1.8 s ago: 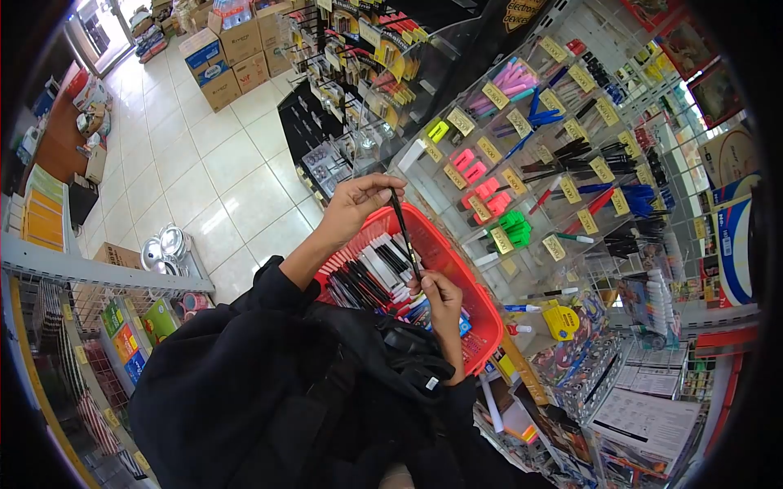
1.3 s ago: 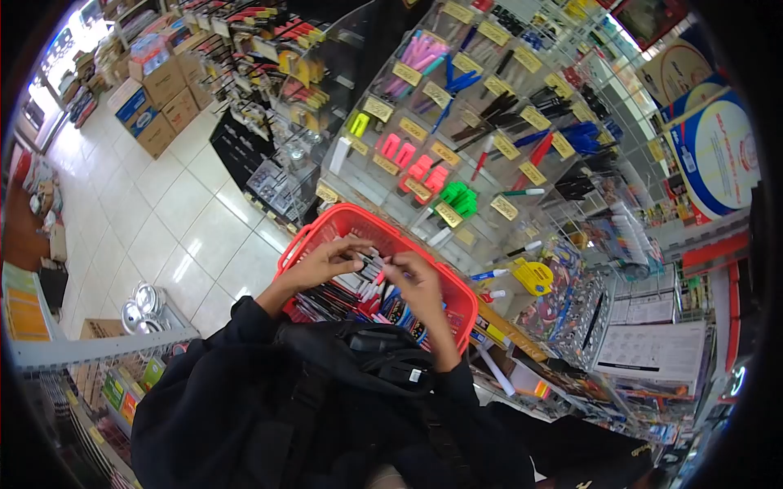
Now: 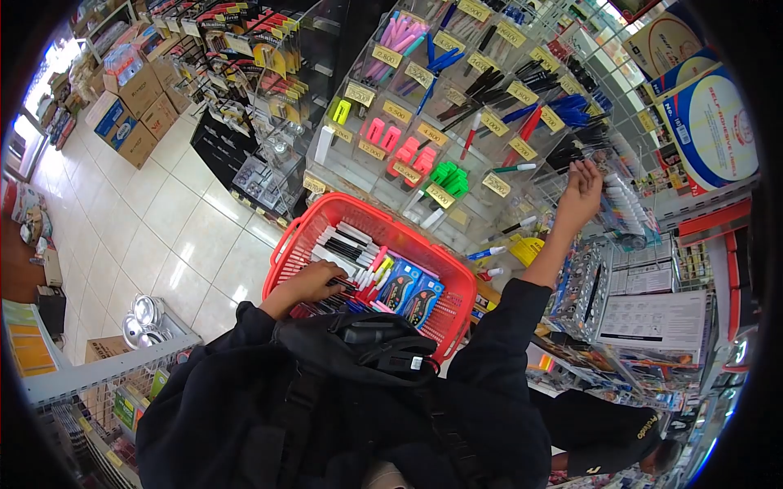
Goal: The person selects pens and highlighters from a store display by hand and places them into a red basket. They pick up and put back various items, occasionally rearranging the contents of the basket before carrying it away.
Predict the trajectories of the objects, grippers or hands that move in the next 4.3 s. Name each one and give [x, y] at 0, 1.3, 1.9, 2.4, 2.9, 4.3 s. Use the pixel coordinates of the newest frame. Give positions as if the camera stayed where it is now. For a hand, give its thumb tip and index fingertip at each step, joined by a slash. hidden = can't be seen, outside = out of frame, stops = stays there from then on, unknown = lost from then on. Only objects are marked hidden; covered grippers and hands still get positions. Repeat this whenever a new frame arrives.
pink pen: hidden hidden [367, 266] [361, 251] [367, 289] hidden
left hand: [341, 290]/[344, 277] [333, 286]/[337, 277] [359, 255]/[362, 255] [341, 234]/[344, 236] [365, 274]/[364, 273] [338, 278]/[344, 265]
right hand: [576, 166]/[584, 159] [386, 317]/[389, 311] [375, 280]/[372, 270] [383, 275]/[378, 264] [367, 283]/[366, 266] [405, 109]/[405, 98]

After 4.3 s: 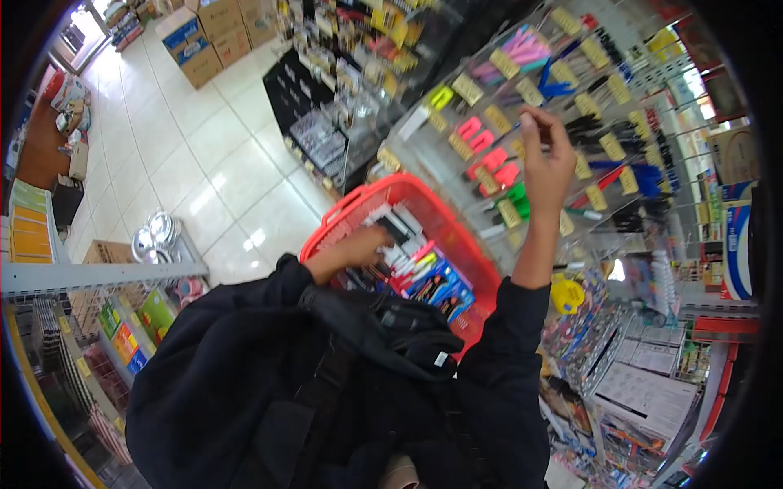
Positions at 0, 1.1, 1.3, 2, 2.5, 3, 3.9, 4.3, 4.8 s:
teal pen: hidden [416, 289] [425, 283] [410, 243] [408, 245] [408, 258] [608, 48] [526, 40] [522, 46]
left hand: [380, 258]/[390, 247] [395, 257]/[402, 249] [413, 261]/[419, 258] [401, 213]/[400, 213] [404, 219]/[405, 219] [407, 249]/[411, 242] [394, 254]/[392, 249] stops
right hand: [522, 125]/[523, 114] [413, 293]/[419, 289] [427, 264]/[428, 254] [422, 269]/[421, 249] [417, 273]/[415, 254] [412, 271]/[418, 251] [639, 59]/[652, 60] [542, 35]/[540, 24] [529, 36]/[525, 19]

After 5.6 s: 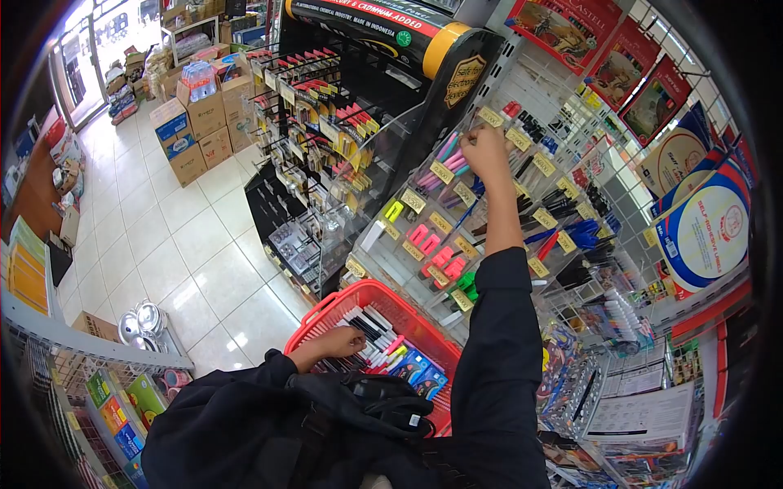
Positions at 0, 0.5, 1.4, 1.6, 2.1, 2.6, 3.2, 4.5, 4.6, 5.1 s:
teal pen: [453, 159] hidden hidden hidden hidden hidden hidden [475, 172] stops
black pen: hidden hidden hidden hidden [387, 351] [381, 337] [381, 332] [609, 241] [608, 261] [592, 273]
left hand: [364, 348]/[363, 342] [364, 348]/[362, 343] [362, 347]/[365, 343] [365, 349]/[367, 344] [385, 346]/[393, 341] [371, 315]/[373, 312] [373, 319]/[376, 316] [600, 254]/[613, 231] [602, 270]/[616, 253] [586, 279]/[597, 269]
right hand: [465, 140]/[467, 137] [453, 148]/[445, 139] [395, 392]/[397, 391] [391, 395]/[394, 391] [393, 357]/[390, 351] [399, 355]/[395, 347] [400, 355]/[395, 346] [379, 377]/[379, 374] stops

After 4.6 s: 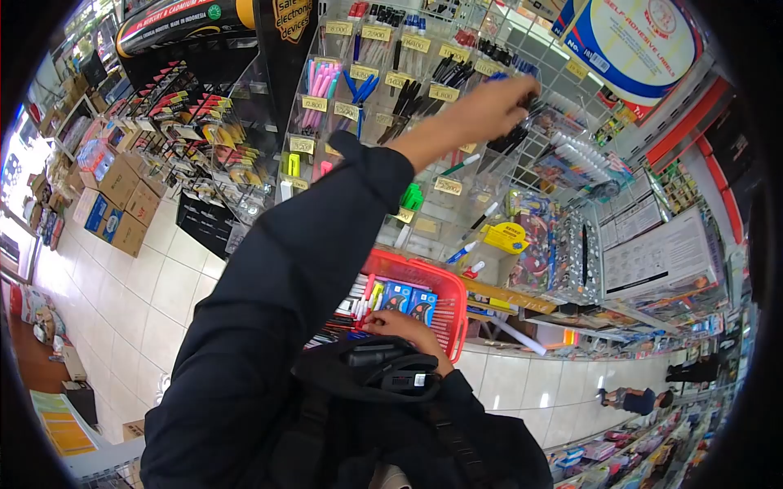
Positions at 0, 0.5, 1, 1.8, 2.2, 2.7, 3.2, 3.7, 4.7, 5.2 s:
black pen: [529, 103] [520, 125] hidden hidden hidden hidden hidden hidden hidden hidden
pink pen: hidden hidden hidden [356, 278] [360, 271] [360, 271] [350, 266] [377, 80] [415, 60] [412, 65]
left hand: [527, 115]/[534, 91] [516, 134]/[525, 118] [374, 315]/[379, 311] [335, 269]/[338, 270] [329, 263]/[333, 265] [331, 265]/[333, 262] [328, 247]/[331, 243] [342, 54]/[342, 35] [396, 44]/[393, 28] [397, 41]/[398, 24]
right hand: [364, 328]/[366, 325] [369, 328]/[372, 325] [390, 336]/[387, 329] [382, 290]/[379, 283] [392, 278]/[390, 272] [391, 278]/[390, 272] [371, 306]/[373, 304] [375, 325]/[378, 320] [382, 320]/[387, 316] [381, 321]/[386, 315]

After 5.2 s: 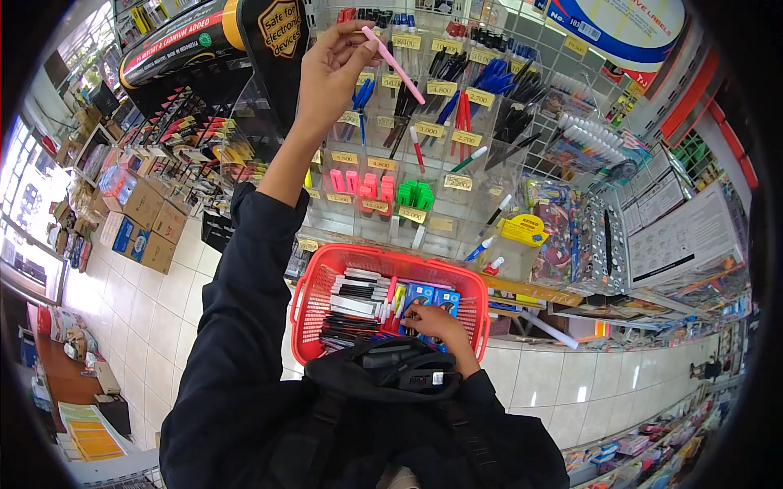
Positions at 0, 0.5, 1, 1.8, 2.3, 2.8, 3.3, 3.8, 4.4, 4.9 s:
pink pen: [394, 65] [326, 57] [298, 75] [326, 84] hidden hidden hidden hidden hidden hidden
black pen: hidden hidden hidden hidden hidden hidden [400, 321] [387, 292] [378, 276] [379, 275]
left hand: [373, 44]/[373, 26] [316, 37]/[312, 25] [287, 53]/[284, 46] [319, 88]/[321, 68] [331, 136]/[336, 116] [395, 342]/[405, 327] [393, 334]/[397, 326] [374, 287]/[375, 285] [344, 267]/[346, 261] [347, 267]/[347, 260]
right hand: [403, 323]/[408, 317] [404, 323]/[409, 318] [404, 322]/[410, 318] [402, 322]/[409, 317] [400, 325]/[406, 321] [400, 344]/[409, 337] [402, 334]/[410, 329] [395, 305]/[401, 304] [406, 286]/[405, 278] [406, 286]/[407, 278]

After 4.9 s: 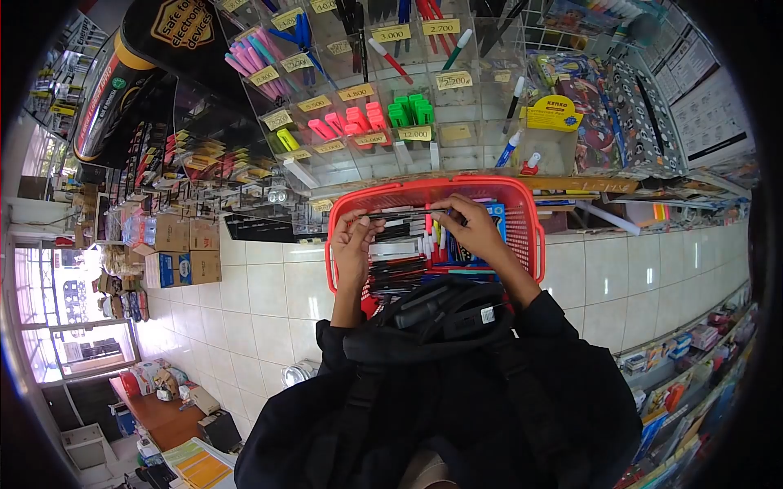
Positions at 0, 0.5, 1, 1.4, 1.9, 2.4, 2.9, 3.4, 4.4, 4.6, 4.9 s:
black pen: [401, 215] [399, 213] [319, 83] outside outside outside hidden hidden hidden hidden hidden
left hand: [364, 219]/[363, 210] [371, 220]/[372, 209] [279, 83]/[274, 69] outside outside outside outside [433, 242]/[440, 231] [375, 219]/[375, 214] stops
right hand: [436, 218]/[434, 208] [436, 217]/[435, 208] [432, 237]/[434, 230] [434, 240]/[438, 233] [438, 239]/[441, 234] [439, 239]/[442, 235] [452, 236]/[453, 232] [467, 263]/[469, 256] [435, 224]/[432, 213] stops

